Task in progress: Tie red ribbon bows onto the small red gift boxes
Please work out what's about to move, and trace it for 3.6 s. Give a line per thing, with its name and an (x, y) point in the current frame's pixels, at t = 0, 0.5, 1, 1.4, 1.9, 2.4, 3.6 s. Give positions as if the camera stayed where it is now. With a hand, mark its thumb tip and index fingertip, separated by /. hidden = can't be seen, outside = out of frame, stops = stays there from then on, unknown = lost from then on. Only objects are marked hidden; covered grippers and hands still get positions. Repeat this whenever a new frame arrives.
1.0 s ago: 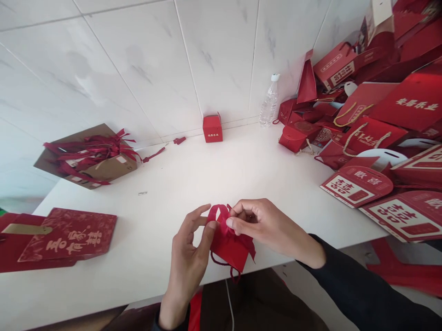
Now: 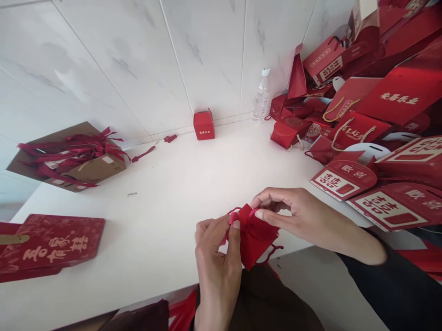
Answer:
left hand: (237, 221)/(243, 219) (236, 212)/(242, 213) (240, 222)/(254, 225) (250, 219)/(253, 244) (245, 215)/(256, 230) (251, 216)/(259, 228) (254, 216)/(256, 215)
right hand: (254, 211)/(251, 213) (249, 227)/(248, 233) (251, 221)/(247, 228) (249, 213)/(240, 216) (253, 215)/(248, 221) (256, 218)/(254, 222) (258, 227)/(257, 225)

